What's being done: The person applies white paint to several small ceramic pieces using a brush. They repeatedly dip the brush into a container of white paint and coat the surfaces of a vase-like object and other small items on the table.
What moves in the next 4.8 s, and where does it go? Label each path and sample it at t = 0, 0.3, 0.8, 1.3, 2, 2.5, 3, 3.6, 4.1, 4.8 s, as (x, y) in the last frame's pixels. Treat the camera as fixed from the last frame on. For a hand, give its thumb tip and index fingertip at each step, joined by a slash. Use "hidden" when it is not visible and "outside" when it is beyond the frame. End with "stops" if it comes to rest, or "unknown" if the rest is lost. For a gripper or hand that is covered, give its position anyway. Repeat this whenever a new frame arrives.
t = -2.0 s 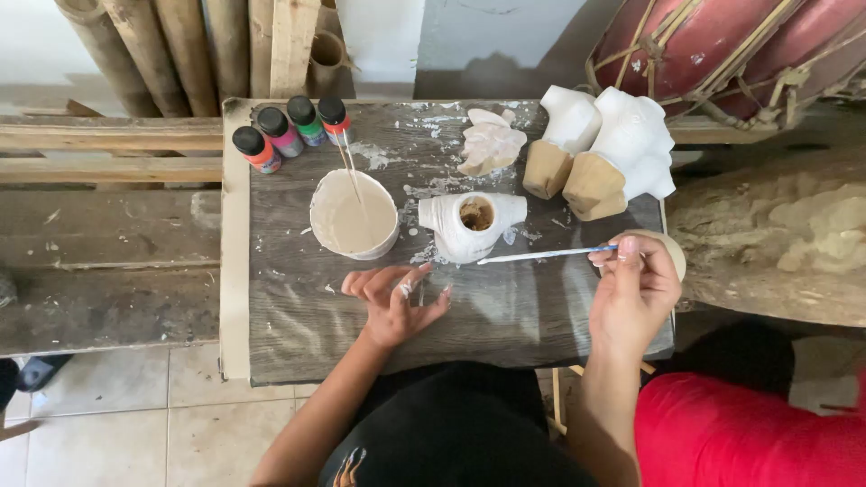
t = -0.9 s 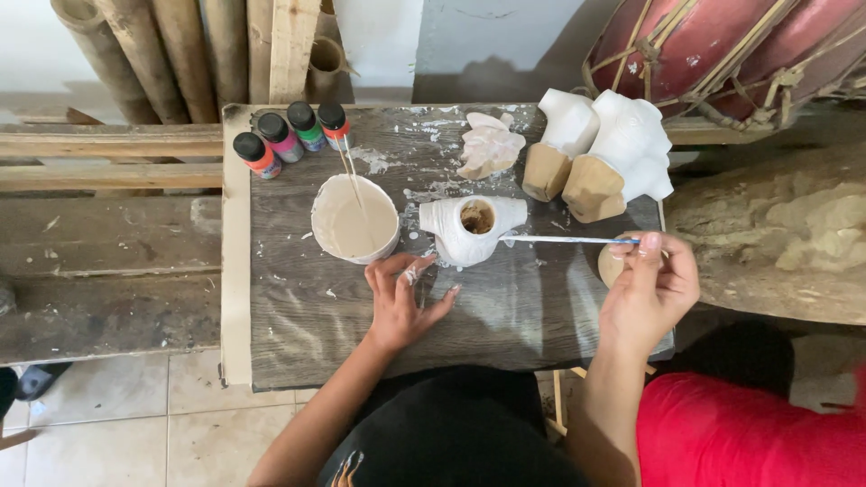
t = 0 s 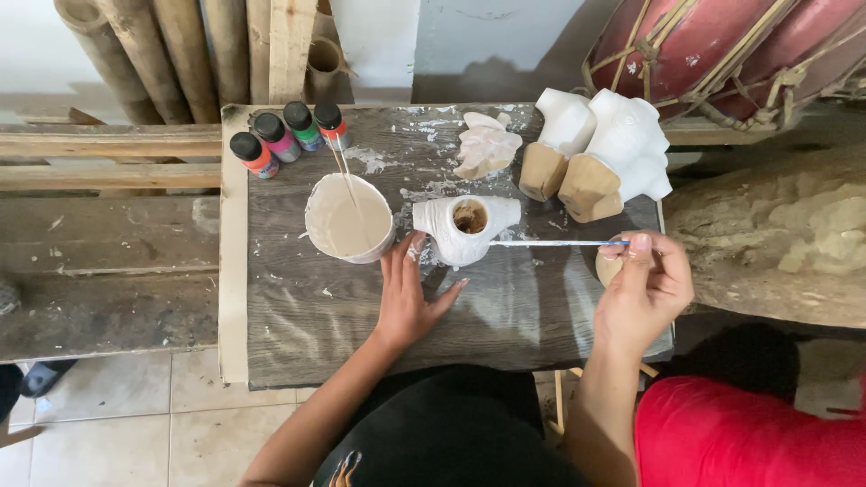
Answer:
thin blue-handled paintbrush: (563, 243) (558, 241) (556, 244) (556, 235) (561, 236) (555, 242) (526, 272) (530, 276) (521, 288) (526, 279)
left hand: (463, 278)/(423, 236) (465, 273)/(424, 234) (461, 268)/(419, 229) (462, 265)/(416, 224) (461, 265)/(417, 224) (461, 266)/(416, 226) (459, 266)/(411, 225) stops
right hand: (647, 237)/(637, 240) (642, 236)/(632, 239) (635, 238)/(626, 242) (636, 229)/(627, 232) (641, 226)/(628, 231) (636, 260)/(625, 261) (556, 315)/(557, 309) (566, 319)/(562, 311) (554, 328)/(552, 320) (563, 320)/(558, 314)

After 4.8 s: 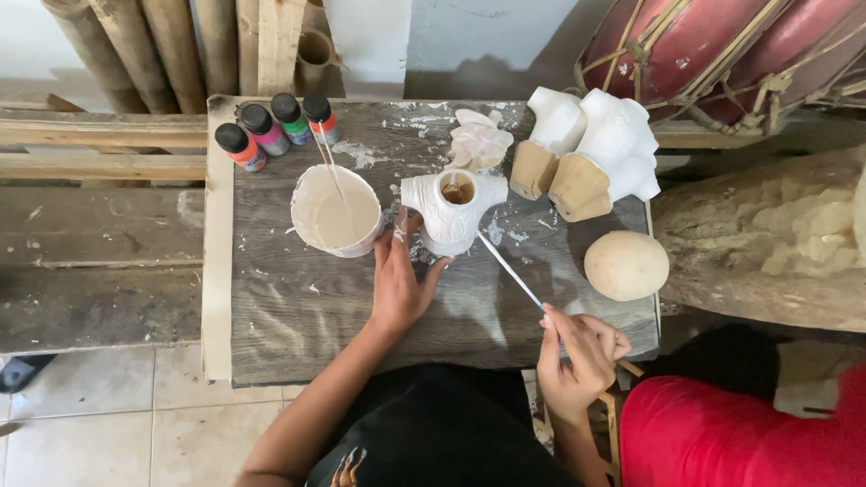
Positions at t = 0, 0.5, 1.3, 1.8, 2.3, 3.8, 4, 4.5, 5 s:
thin blue-handled paintbrush: (514, 275) (514, 277) (521, 258) (515, 273) (510, 263) (494, 240) (489, 237) (481, 229) (482, 230)
white vase-like hollow torso figure: (453, 210) (453, 208) (453, 209) (453, 207) (453, 197) (466, 187) (465, 187) (473, 188) (474, 186)
left hand: (449, 258)/(398, 212) (449, 257)/(399, 213) (448, 257)/(400, 210) (449, 257)/(401, 210) (452, 251)/(404, 207) (464, 245)/(419, 206) (469, 246)/(417, 209) (464, 243)/(423, 204) (467, 242)/(426, 209)
right hand: (550, 316)/(545, 309) (550, 316)/(545, 310) (563, 302)/(557, 297) (557, 313)/(549, 307) (550, 301)/(544, 300) (539, 271)/(529, 274) (525, 273)/(519, 266) (518, 246)/(511, 271) (510, 241)/(505, 267)

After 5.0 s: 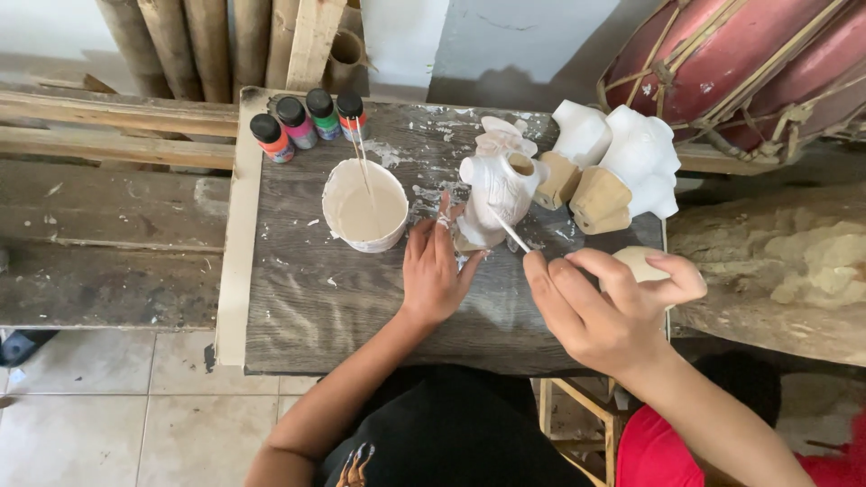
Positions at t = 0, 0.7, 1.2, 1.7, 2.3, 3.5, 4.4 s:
thin blue-handled paintbrush: (514, 235) (514, 245) (521, 247) (525, 251) (542, 251) (600, 274) (589, 258)
white vase-like hollow torso figure: (498, 193) (497, 194) (498, 192) (497, 193) (494, 191) (481, 226) (479, 233)
left hand: (487, 248)/(450, 212) (487, 248)/(450, 208) (488, 249)/(449, 203) (487, 248)/(449, 204) (482, 246)/(451, 209) (468, 266)/(429, 223) (441, 286)/(403, 234)
right hand: (541, 248)/(534, 273) (548, 251)/(547, 289) (553, 254)/(559, 296) (561, 256)/(560, 296) (584, 261)/(582, 300) (665, 308)/(656, 303) (650, 290)/(640, 286)

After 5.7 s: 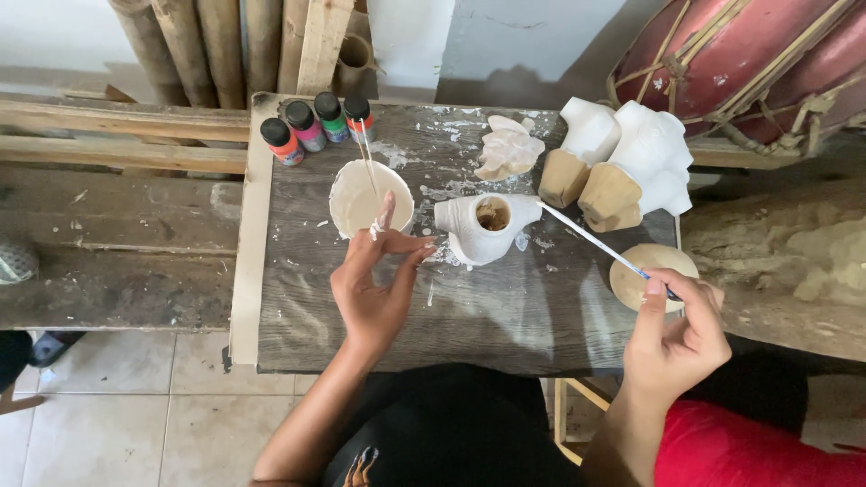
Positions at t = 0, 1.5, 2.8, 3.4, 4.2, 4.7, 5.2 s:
thin blue-handled paintbrush: (602, 248) (592, 241) (371, 192) (362, 174) (446, 174) (495, 180) (563, 270)
left hand: (425, 246)/(424, 242) (414, 219)/(375, 180) (355, 238)/(293, 211) (398, 235)/(290, 180) (396, 234)/(298, 184) (380, 235)/(291, 199) (363, 262)/(310, 236)
right hand: (661, 280)/(650, 276) (653, 271)/(642, 265) (362, 188)/(374, 183) (365, 161)/(379, 164) (497, 132)/(500, 155) (566, 142)/(557, 165) (643, 265)/(625, 291)

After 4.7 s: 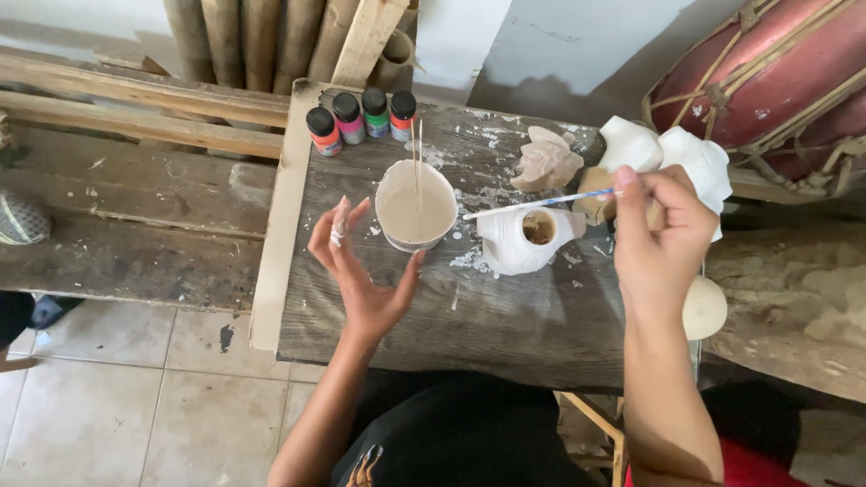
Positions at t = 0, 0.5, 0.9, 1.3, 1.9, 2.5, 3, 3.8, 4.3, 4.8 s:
thin blue-handled paintbrush: (544, 203) (599, 297) (549, 315) (536, 316) (516, 301) (520, 293) (533, 312) (548, 316) (565, 314) (581, 308)
left hand: (422, 246)/(343, 203) (401, 270)/(351, 239) (389, 261)/(342, 247) (387, 262)/(344, 252) (389, 263)/(354, 250) stops
right hand: (622, 173)/(610, 194) (683, 302)/(660, 324) (591, 342)/(590, 347) (553, 346)/(561, 351) (528, 331)/(534, 330) (525, 320)/(535, 320) (550, 342)/(561, 349) (575, 347)/(578, 353) (600, 345)/(603, 354) (619, 332)/(623, 342)

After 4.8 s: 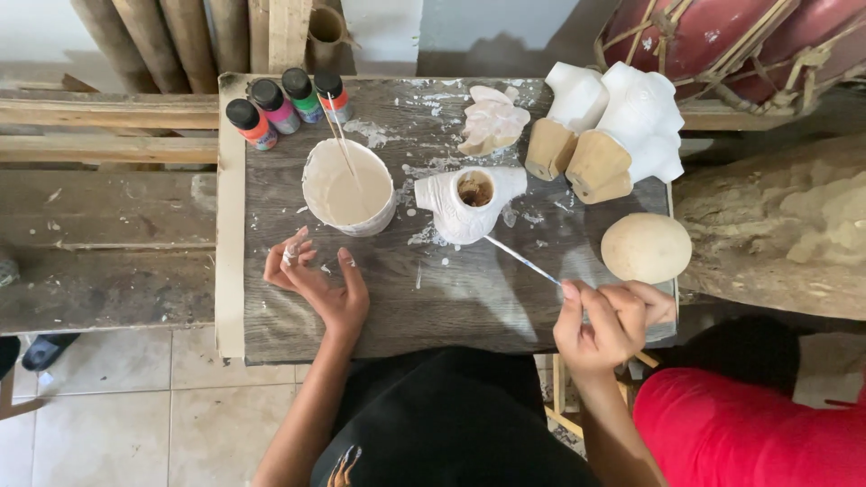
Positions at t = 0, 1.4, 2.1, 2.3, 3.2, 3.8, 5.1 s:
thin blue-handled paintbrush: (526, 262) (475, 278) (448, 273) (443, 266) (525, 267) (554, 250) (598, 231)
left hand: (340, 249)/(298, 239) (362, 267)/(331, 253) (360, 267)/(330, 255) (360, 267)/(332, 256) (437, 284)/(406, 237) (476, 248)/(416, 214) (479, 245)/(413, 194)
right hand: (566, 281)/(573, 291) (503, 298)/(513, 306) (466, 290)/(474, 307) (457, 286)/(468, 301) (572, 274)/(573, 296) (612, 266)/(605, 288) (678, 255)/(656, 265)

